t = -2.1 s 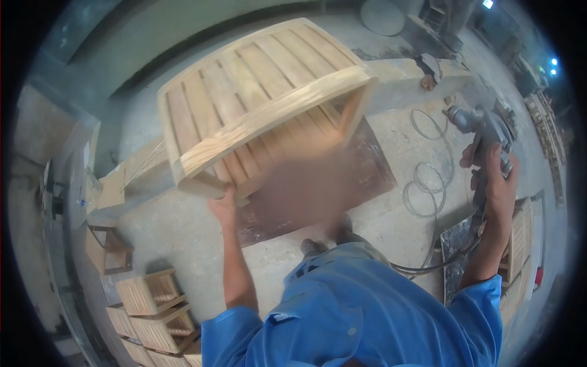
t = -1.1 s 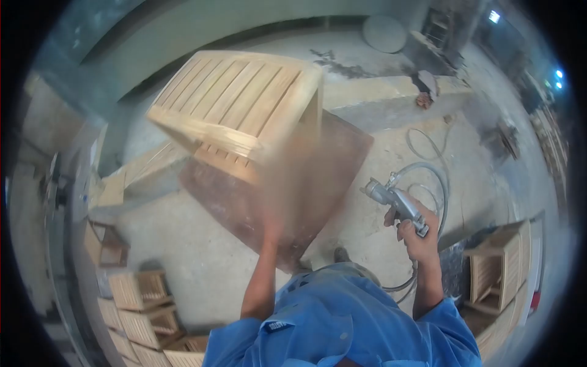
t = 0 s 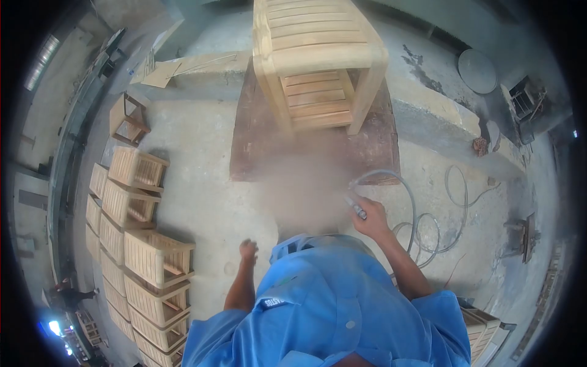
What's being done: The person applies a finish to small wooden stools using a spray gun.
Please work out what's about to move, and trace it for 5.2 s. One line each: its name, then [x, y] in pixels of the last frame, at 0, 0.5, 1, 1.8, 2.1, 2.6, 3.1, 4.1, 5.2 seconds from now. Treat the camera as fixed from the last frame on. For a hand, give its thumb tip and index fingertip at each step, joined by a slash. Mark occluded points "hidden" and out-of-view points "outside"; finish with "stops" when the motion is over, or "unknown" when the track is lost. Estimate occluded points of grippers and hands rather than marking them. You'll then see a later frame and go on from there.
slatted wooden stool: [316, 60] [316, 60] [308, 43] [315, 12] [305, 5] [304, 5] [317, 2] [322, 53] [370, 63]
metal spray gun with hose: [354, 204] [375, 174] [388, 146] [368, 129] [338, 125] [334, 119] [398, 86] outside hidden
left hand: [255, 242]/[251, 238] [256, 190]/[254, 186] [269, 94]/[265, 85] outside/[268, 2] outside outside outside [282, 126]/[262, 123] [346, 63]/[333, 70]
right hand: [346, 212]/[351, 190] [354, 185]/[369, 144] [378, 161]/[398, 138] [347, 136]/[377, 123] [321, 132]/[346, 117] [314, 124]/[330, 97] [390, 90]/[397, 77] outside [359, 11]/[350, 21]

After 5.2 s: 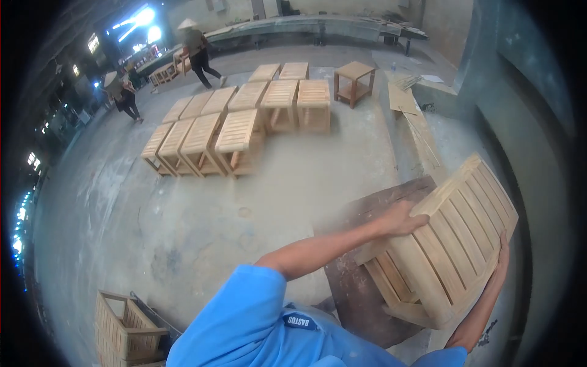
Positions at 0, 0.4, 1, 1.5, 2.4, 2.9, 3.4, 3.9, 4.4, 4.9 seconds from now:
slatted wooden stool: [440, 248] [402, 275] [308, 255] [298, 128] [284, 117] [281, 134] [259, 134] stops
left hand: [426, 218]/[420, 213] [282, 266]/[293, 244] [220, 216]/[235, 210] [214, 110]/[224, 107] [252, 86]/[251, 91] [260, 102]/[259, 108] [252, 107]/[253, 111] [215, 214]/[220, 221] [206, 258]/[211, 257] [142, 314]/[145, 314]
right hand: [504, 229]/[492, 229] [437, 256]/[447, 252] [282, 198]/[312, 203] [283, 107]/[303, 113] [278, 76]/[282, 81] [281, 100]/[283, 104] [294, 112]/[296, 112] [239, 129]/[243, 131] [175, 183]/[179, 181] [105, 243]/[108, 243]

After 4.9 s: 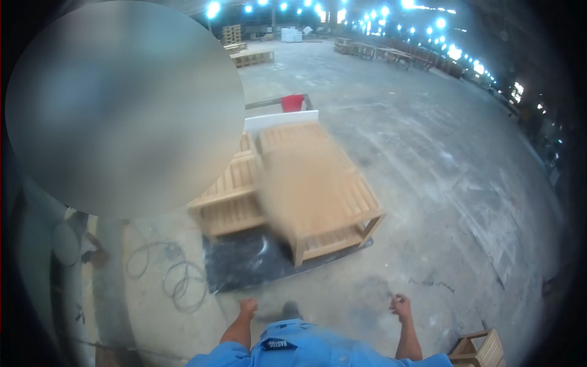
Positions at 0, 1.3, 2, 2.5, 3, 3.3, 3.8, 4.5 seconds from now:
slatted wooden stool: [328, 204] [335, 232] [196, 348] hidden hidden hidden hidden hidden
left hand: [256, 296]/[256, 298] [307, 231]/[305, 246] unknown
right hand: [392, 297]/[394, 296] [358, 185]/[358, 194] [191, 326]/[194, 322] unknown

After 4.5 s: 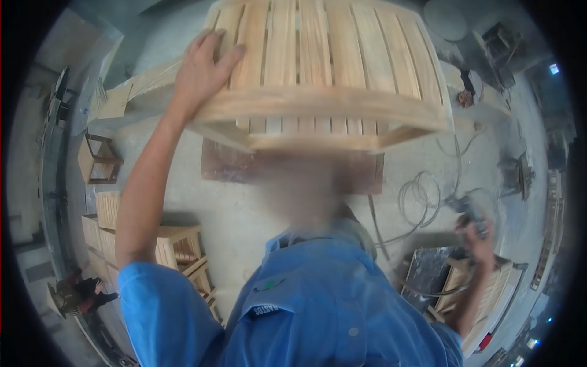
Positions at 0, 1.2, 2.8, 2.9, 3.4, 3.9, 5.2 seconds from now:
slatted wooden stool: [316, 73] [337, 91] [318, 110] [320, 105] [319, 108] [332, 103] [330, 88]
metal spray gun with hose: [470, 213] [326, 124] [351, 128] [349, 117] [352, 149] [361, 153] [353, 144]
brown square turntable board: [293, 151] [293, 151] [293, 151] [293, 151] [293, 151] [293, 151] [315, 143]
left hand: [239, 51]/[219, 33] [247, 48]/[228, 48] [237, 57]/[221, 63] [239, 54]/[223, 59] [243, 48]/[227, 52] [251, 56]/[234, 57] [292, 63]/[270, 50]
right hand: [467, 222]/[467, 207] [300, 104]/[304, 114] [342, 145]/[343, 124] [339, 134]/[342, 112] [342, 167]/[342, 143] [353, 168]/[353, 143] [347, 150]/[351, 132]

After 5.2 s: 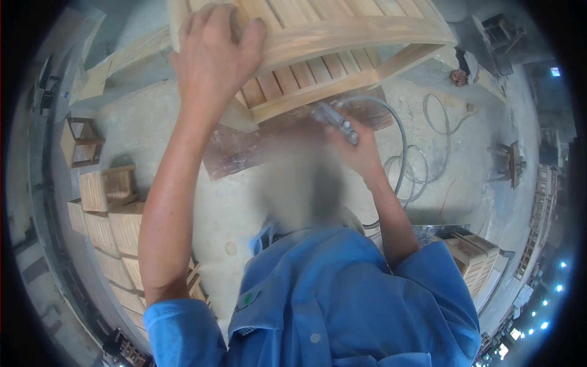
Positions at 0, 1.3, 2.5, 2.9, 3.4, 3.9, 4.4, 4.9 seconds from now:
slatted wooden stool: [307, 53] [359, 65] [358, 64] [342, 56] [392, 37] [398, 41] [380, 35] [355, 39]
metal spray gun with hose: [336, 121] [403, 152] [419, 97] [412, 122] [434, 79] [416, 64] [367, 55] [380, 83]
left hand: [256, 22]/[230, 8] [262, 20]/[237, 1] [276, 32]/[249, 15] [268, 25]/[240, 10] [338, 18]/outside [372, 31]/outside [357, 20]/outside [285, 37]/outside
right hand: [327, 130]/[333, 108] [393, 157]/[400, 129] [409, 102]/[417, 83] [405, 125]/[413, 107] [430, 81]/[433, 68] [415, 64]/[413, 57] [367, 56]/[361, 48] [372, 87]/[376, 73]

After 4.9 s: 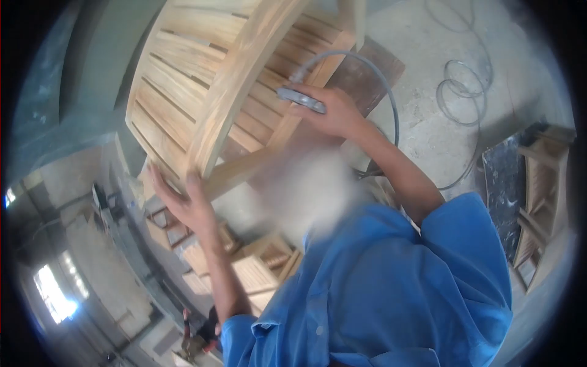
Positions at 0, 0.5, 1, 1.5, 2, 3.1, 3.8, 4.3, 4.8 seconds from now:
slatted wooden stool: [238, 96] [188, 128] [187, 75] [191, 65] [189, 70] [167, 106] [214, 115] [203, 166] [221, 223]
metal spray gun with hose: [301, 98] [410, 181] [337, 187] [390, 119] [281, 193] [267, 134] [336, 231] [359, 297] [369, 357]
brown square turntable board: [312, 119] [312, 119] [312, 119] [312, 119] [312, 119] [200, 152] [261, 180] [256, 191] [302, 214]
left hand: [188, 178]/[158, 168] [127, 191]/[127, 176] [99, 143]/[106, 136] [127, 129]/[124, 128] [130, 131]/[129, 130] [152, 170]/[150, 167] [174, 191]/[174, 182] [275, 217]/[273, 199] [247, 253]/[248, 233]
right hand: [292, 114]/[293, 90] [397, 196]/[401, 161] [338, 209]/[330, 174] [380, 134]/[383, 104] [282, 203]/[279, 177] [265, 151]/[263, 124] [334, 245]/[320, 219] [355, 313]/[360, 287] [360, 359]/[357, 351]

